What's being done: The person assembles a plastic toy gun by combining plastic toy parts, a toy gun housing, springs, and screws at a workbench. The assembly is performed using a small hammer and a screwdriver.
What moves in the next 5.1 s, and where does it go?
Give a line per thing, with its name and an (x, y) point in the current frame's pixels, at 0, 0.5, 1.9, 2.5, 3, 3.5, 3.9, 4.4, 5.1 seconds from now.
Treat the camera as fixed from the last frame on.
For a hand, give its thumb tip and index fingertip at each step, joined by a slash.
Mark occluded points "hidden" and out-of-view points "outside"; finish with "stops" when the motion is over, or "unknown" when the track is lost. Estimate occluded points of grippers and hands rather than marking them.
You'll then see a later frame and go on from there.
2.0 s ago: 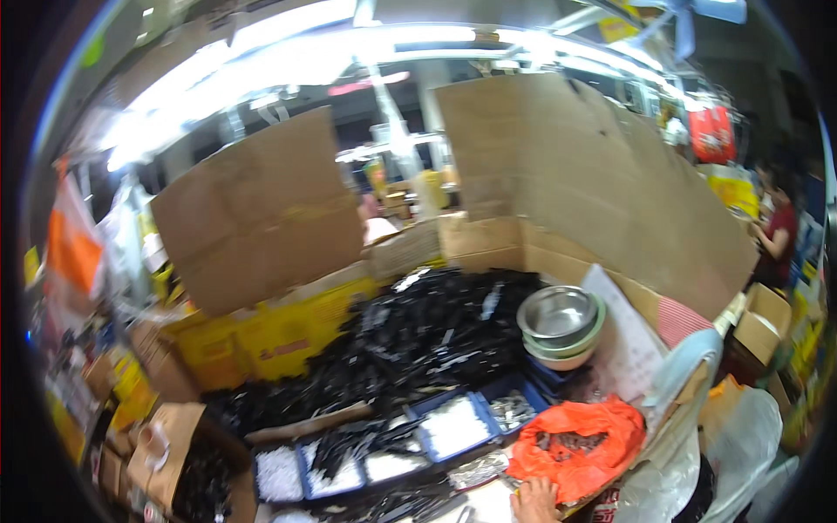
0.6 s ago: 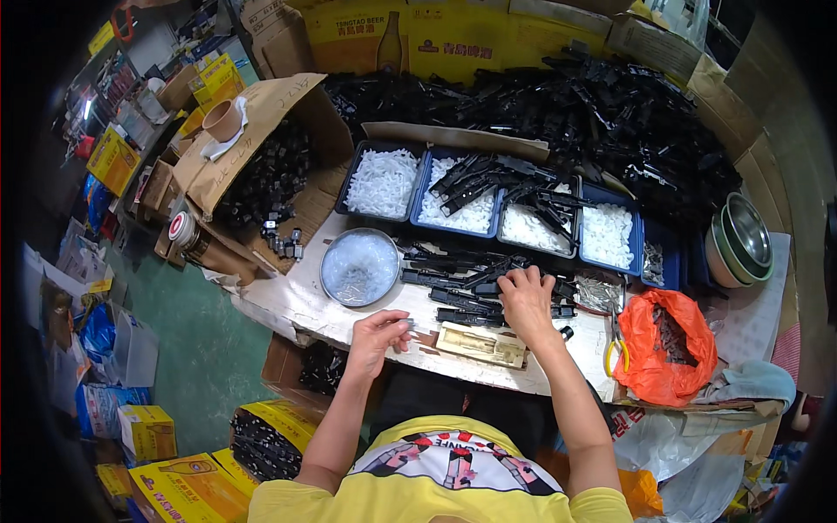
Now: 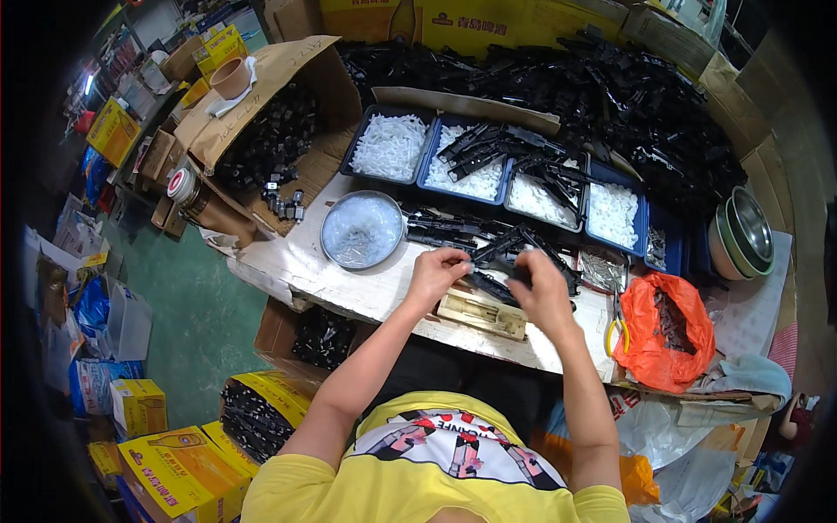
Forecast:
small hammer with yellow and black head: (579, 329) (579, 329) (582, 356) (579, 350) (588, 351) stops
black toy gun housing half: (494, 288) (477, 306) (492, 313) stops
small grey metal block: (467, 267) (444, 278) (458, 301) stops
small white plastic part: hidden hidden hidden hidden hidden (474, 171) (474, 229) (486, 306) (484, 306)
left hand: (468, 265)/(467, 258) (438, 275)/(440, 268) (454, 310)/(459, 303) (450, 302)/(447, 291) (469, 192)/(464, 186) (477, 176)/(476, 171) (465, 219)/(468, 213) (477, 301)/(482, 294) (480, 311)/(487, 296)
right hand: (509, 285)/(518, 265) (465, 327)/(461, 300) (561, 329)/(566, 311) (565, 330)/(574, 320) (595, 320)/(599, 321) (601, 279)/(602, 276) (615, 283)/(614, 274) (507, 311)/(506, 304) (495, 310)/(495, 301)

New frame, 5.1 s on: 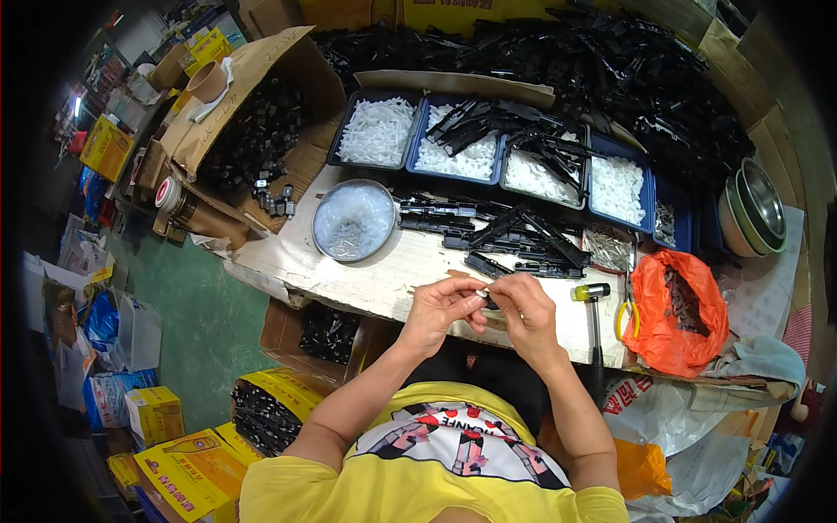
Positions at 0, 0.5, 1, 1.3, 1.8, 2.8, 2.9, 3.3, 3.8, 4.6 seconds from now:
small white plastic part: (481, 293) (464, 287) hidden hidden hidden hidden hidden hidden hidden hidden
small white plastic part: hidden hidden hidden hidden hidden (509, 298) (507, 303) (508, 300) (492, 300) (468, 295)
left hand: (477, 299)/(484, 282) (461, 291)/(466, 274) (465, 293)/(469, 280) (483, 269)/(479, 258) (536, 185)/(538, 182) (499, 302)/(503, 296) (499, 304)/(502, 297) (497, 307)/(502, 299) (485, 297)/(491, 290) (473, 307)/(477, 290)
right hand: (493, 296)/(492, 288) (485, 296)/(487, 292) (484, 292)/(481, 289) (594, 258)/(594, 252) (610, 254)/(610, 250) (515, 283)/(513, 283) (519, 281)/(516, 280) (513, 287)/(509, 286) (501, 303)/(502, 297) (496, 307)/(487, 300)

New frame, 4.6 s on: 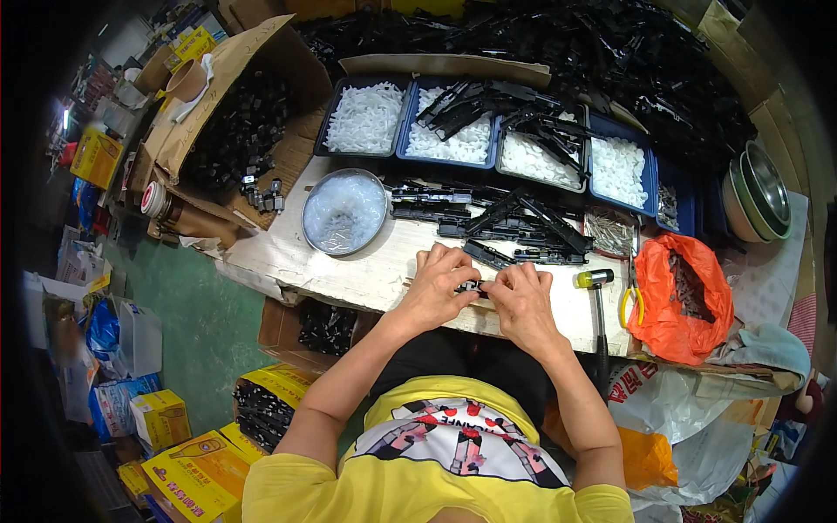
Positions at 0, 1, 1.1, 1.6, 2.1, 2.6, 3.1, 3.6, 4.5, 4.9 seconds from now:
small white plastic part: hidden hidden hidden (587, 204) (555, 266) (552, 270) (526, 270) (514, 273) (471, 286) hidden
small metal spring: hidden hidden hidden (610, 240) (567, 263) (557, 262) (531, 268) (519, 270) hidden hidden
left hand: (474, 297)/(477, 279) (593, 180)/(595, 179) (591, 179)/(594, 177) (585, 196)/(590, 191) (546, 265)/(552, 257) (537, 274)/(542, 264) (512, 270)/(519, 262) (500, 273)/(505, 266) (471, 287)/(472, 279) (473, 294)/(472, 289)
right hand: (497, 297)/(488, 290) (606, 242)/(606, 237) (607, 243)/(606, 238) (615, 237)/(616, 230) (579, 256)/(579, 244) (565, 261)/(565, 248) (541, 275)/(544, 266) (514, 287)/(528, 262) (499, 295)/(501, 292) (491, 294)/(492, 294)

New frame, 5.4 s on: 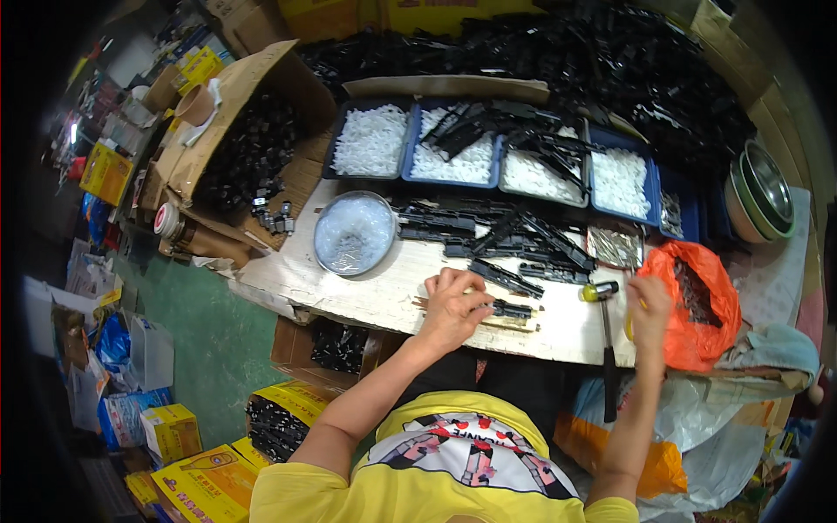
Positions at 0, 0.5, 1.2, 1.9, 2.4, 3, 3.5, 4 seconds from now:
flat grey metal strip: hidden hidden hidden hidden (678, 282) (577, 295) (501, 304) (496, 318)
left hand: (487, 311)/(490, 302) (475, 287)/(474, 277) (377, 142)/(374, 134) (351, 221)/(350, 212) (353, 245)/(358, 240) (370, 248)/(369, 241) (466, 303)/(467, 291) (477, 322)/(480, 314)
right hand: (631, 289)/(632, 285) (675, 314)/(686, 310) (690, 308)/(697, 300) (703, 296)/(700, 300) (676, 290)/(678, 281) (574, 306)/(577, 292) (509, 316)/(508, 299) (518, 327)/(511, 314)

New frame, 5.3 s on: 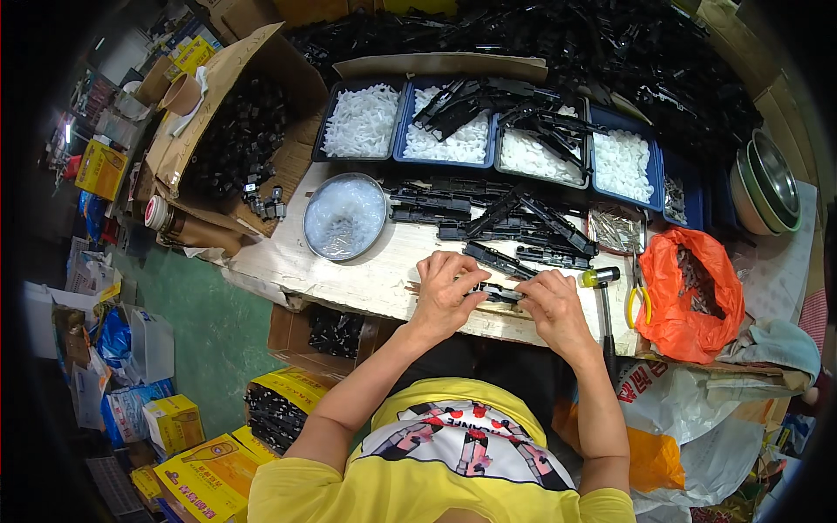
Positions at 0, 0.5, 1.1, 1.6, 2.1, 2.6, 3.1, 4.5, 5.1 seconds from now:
small hammer with yellow and black head: (607, 323) (607, 323) (607, 323) (607, 323) (607, 323) (607, 323) (607, 323) (607, 323) (567, 335)
black toy gun housing cover: hidden hidden hidden hidden hidden hidden (562, 130) (480, 287) (485, 287)
left hand: (483, 296)/(486, 276) (482, 296)/(487, 277) (478, 296)/(483, 294) (478, 296)/(481, 296) (475, 297)/(481, 297) (477, 298)/(483, 296) (476, 302)/(483, 299) (459, 299)/(460, 273) (455, 297)/(491, 294)
right hand: (526, 305)/(521, 291) (523, 303)/(520, 291) (530, 304)/(522, 294) (531, 281)/(521, 277) (559, 224)/(560, 211) (533, 227)/(536, 211) (578, 135)/(570, 122) (505, 296)/(510, 264) (566, 321)/(567, 308)

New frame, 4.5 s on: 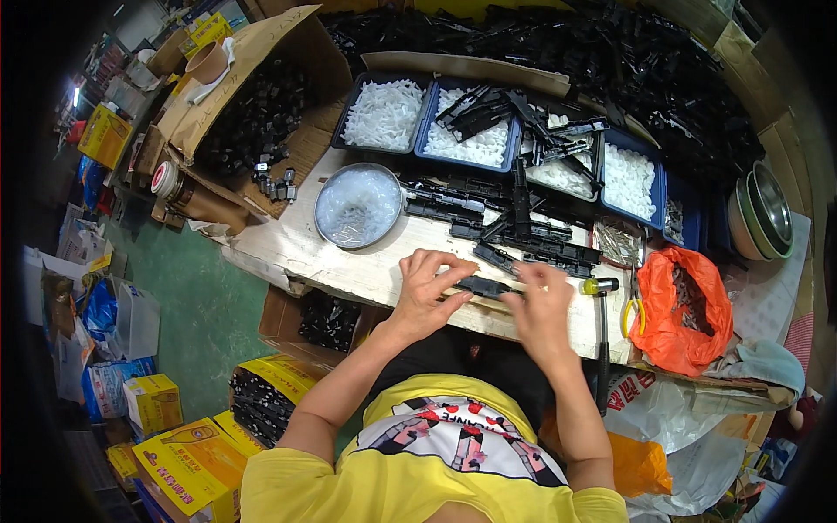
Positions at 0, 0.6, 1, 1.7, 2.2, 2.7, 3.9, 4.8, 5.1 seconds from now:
small hammer with yellow and black head: (603, 332) (574, 336) (564, 332) (541, 313) (520, 299) (518, 331) (598, 334) stops
yellow-handled pliers: (633, 303) (633, 303) (633, 303) (633, 303) (633, 303) (633, 303) (634, 300) (532, 311) (521, 318)
black toy gun housing half: (487, 292) (487, 292) (487, 292) (487, 292) (487, 292) (487, 292) hidden (466, 319) (468, 303)
black toy gun housing cover: (487, 286) (492, 287) (492, 287) (492, 287) (492, 287) (492, 287) hidden (468, 315) (471, 298)
left hand: (466, 296)/(470, 271) (461, 295)/(496, 295) (470, 297)/(496, 296) (461, 284)/(488, 246) (455, 295)/(450, 244) (418, 307)/(425, 248) (504, 303)/(519, 288) (487, 296)/(499, 273) (491, 295)/(489, 283)
right hand: (510, 297)/(518, 267) (566, 326)/(569, 314) (550, 320)/(557, 307) (523, 301)/(527, 291) (494, 277)/(501, 269) (495, 315)/(497, 298) (624, 313)/(634, 311) (525, 327)/(529, 317) (514, 335)/(525, 326)

